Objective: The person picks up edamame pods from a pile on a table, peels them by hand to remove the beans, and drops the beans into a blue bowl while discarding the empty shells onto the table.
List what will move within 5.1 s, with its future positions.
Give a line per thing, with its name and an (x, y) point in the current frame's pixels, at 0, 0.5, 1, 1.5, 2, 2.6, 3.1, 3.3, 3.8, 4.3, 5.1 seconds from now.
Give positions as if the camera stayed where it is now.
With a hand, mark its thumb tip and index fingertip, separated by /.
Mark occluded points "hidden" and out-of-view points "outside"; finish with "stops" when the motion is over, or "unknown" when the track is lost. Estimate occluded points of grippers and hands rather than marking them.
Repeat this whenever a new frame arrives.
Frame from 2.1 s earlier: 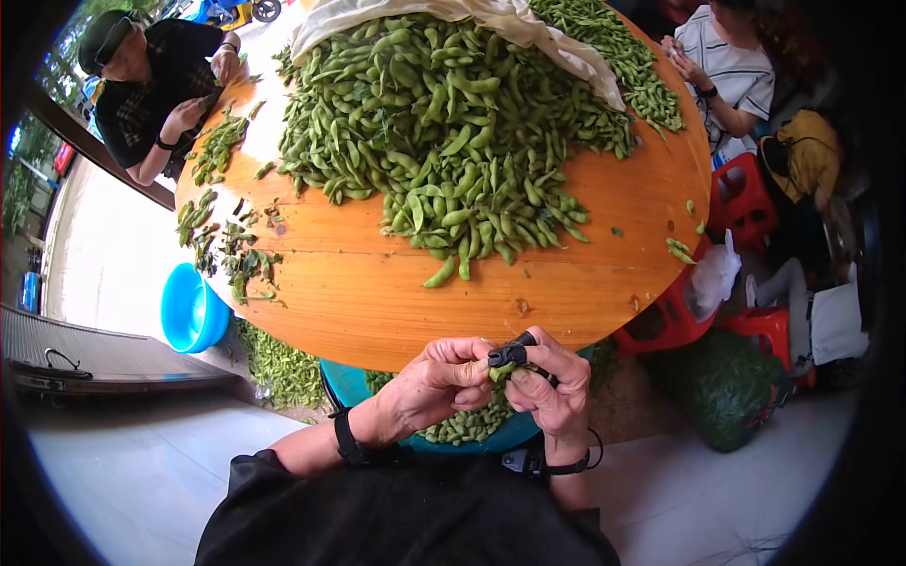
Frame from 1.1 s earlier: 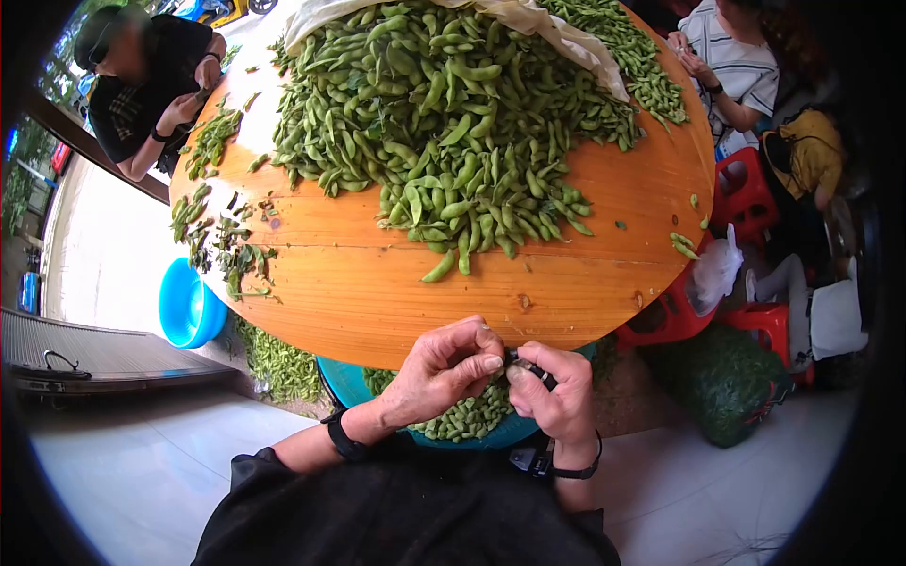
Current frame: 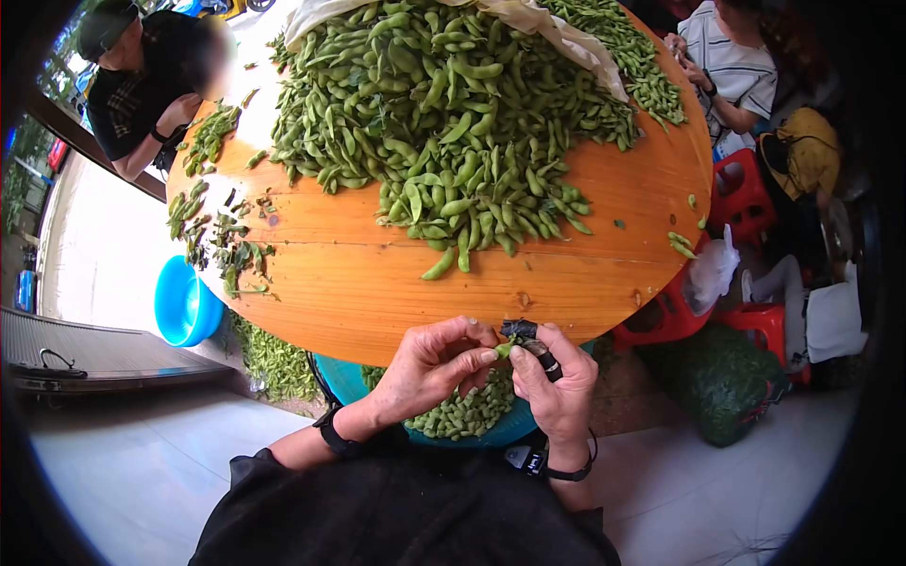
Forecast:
green edamame pod: (505, 348) (501, 346) (498, 347) (490, 381) (490, 346) (495, 346) (480, 333) (493, 330) (506, 336) (530, 352) (527, 350)
left hand: (493, 357)/(495, 354) (494, 360)/(479, 356) (487, 366)/(482, 340) (496, 360)/(489, 355) (491, 367)/(486, 345) (485, 353)/(495, 344) (472, 335)/(479, 328) (469, 330)/(480, 323) (488, 348)/(489, 354) (502, 362)/(486, 363) (505, 353)/(514, 368)
right hand: (513, 351)/(515, 336) (506, 365)/(499, 352) (503, 368)/(499, 353) (504, 387)/(501, 375) (506, 371)/(505, 356) (512, 367)/(512, 349) (496, 355)/(499, 336) (500, 354)/(502, 346) (520, 355)/(525, 340) (516, 357)/(525, 325) (527, 349)/(526, 329)

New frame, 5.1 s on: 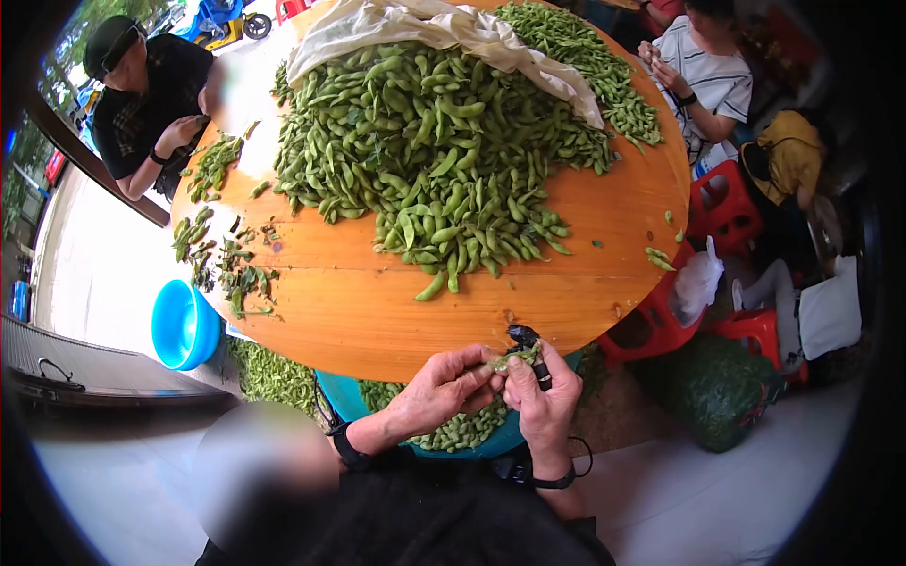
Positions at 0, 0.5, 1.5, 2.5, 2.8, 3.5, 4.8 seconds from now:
green edamame pod: (432, 286) (432, 286) (491, 359) (490, 347) (489, 350) (590, 393) hidden
green edamame pod: (453, 279) (453, 279) (453, 279) (453, 279) (453, 279) (453, 279) (489, 370)
left hand: (492, 362)/(501, 376) (452, 346)/(450, 337) (480, 367)/(470, 360) (478, 336)/(497, 339) (476, 336)/(497, 343) (470, 328)/(460, 317) (474, 358)/(478, 367)
right hand: (512, 358)/(511, 341) (647, 386)/(661, 370) (503, 368)/(494, 350) (502, 360)/(517, 340) (497, 367)/(505, 347) (642, 386)/(646, 377) (506, 372)/(495, 362)

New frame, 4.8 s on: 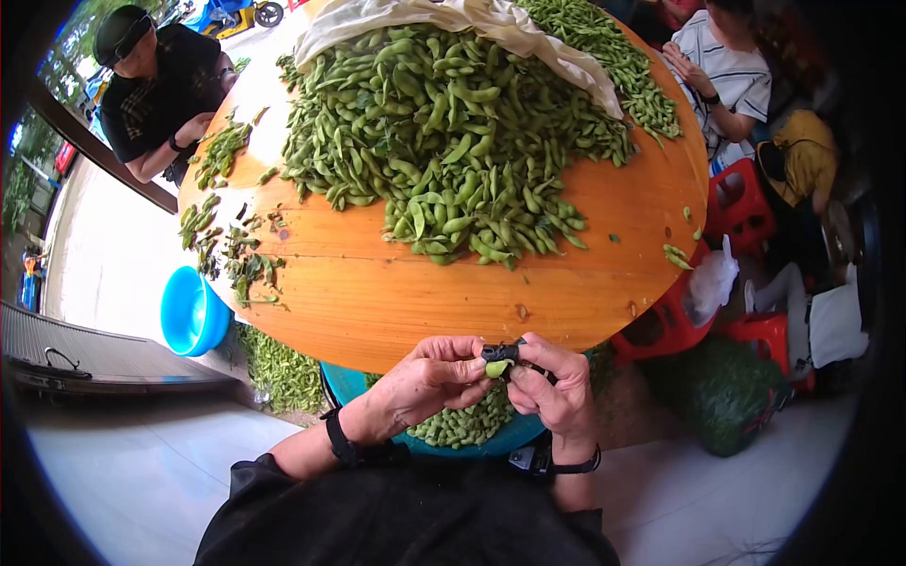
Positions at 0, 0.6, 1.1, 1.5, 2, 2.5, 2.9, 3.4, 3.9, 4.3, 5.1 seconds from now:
green edamame pod: (498, 368) (504, 361) (490, 348) (500, 349) (505, 348) (495, 354) (504, 342) hidden hidden hidden hidden
small green edamame pod: hidden hidden hidden hidden hidden hidden hidden hidden (509, 317) (504, 340) (508, 352)
left hand: (483, 355)/(487, 365) (505, 366)/(501, 350) (483, 353)/(501, 341) (491, 346)/(480, 357) (498, 352)/(496, 358) (492, 360)/(485, 367) (485, 350)/(497, 368) (482, 272)/(495, 248) (502, 335)/(495, 327) (492, 353)/(485, 347) (512, 358)/(506, 346)
right hand: (515, 371)/(505, 360) (518, 374)/(519, 358) (510, 360)/(514, 343) (521, 361)/(509, 352) (512, 361)/(515, 345) (505, 363)/(515, 348) (514, 355)/(511, 338) (657, 377)/(668, 366) (540, 356)/(531, 333) (510, 355)/(500, 341) (514, 365)/(505, 354)

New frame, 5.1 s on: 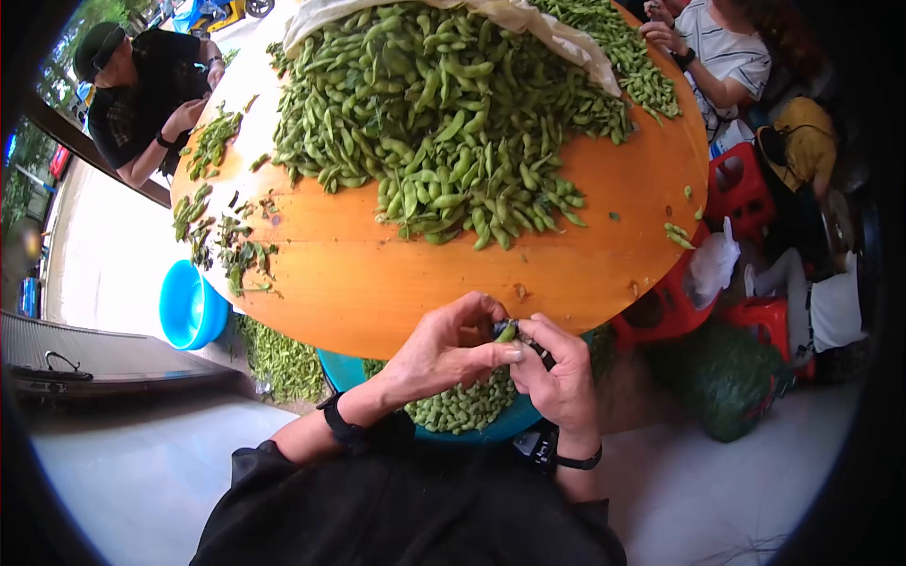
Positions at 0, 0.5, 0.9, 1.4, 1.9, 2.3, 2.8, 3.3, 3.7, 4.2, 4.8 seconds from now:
small green edamame pod: (507, 334) (501, 309) (478, 310) (501, 318) (492, 328) (630, 337) hidden hidden hidden hidden hidden
bunch of edamame pods: (480, 190) (480, 190) (480, 190) (480, 190) (480, 190) (480, 190) (480, 187) (492, 219) (453, 256) (433, 263) (433, 263)
green edamame pod: hidden hidden hidden hidden hidden hidden hidden hidden hidden (427, 306) (467, 349)
left hand: (512, 340)/(505, 328) (494, 313)/(512, 305) (473, 316)/(500, 293) (487, 315)/(498, 336) (487, 334)/(496, 332) (493, 405)/(511, 389) (391, 183)/(385, 138) (450, 239)/(471, 179) (405, 292)/(434, 233) (432, 341)/(432, 321) (456, 362)/(453, 357)
right hand: (514, 347)/(504, 336) (508, 329)/(511, 309) (484, 328)/(492, 311) (515, 331)/(512, 316) (511, 336)/(512, 320) (664, 353)/(669, 330) (611, 186)/(606, 155) (537, 211)/(522, 171) (506, 244)/(480, 204) (549, 302)/(543, 265) (477, 364)/(462, 351)

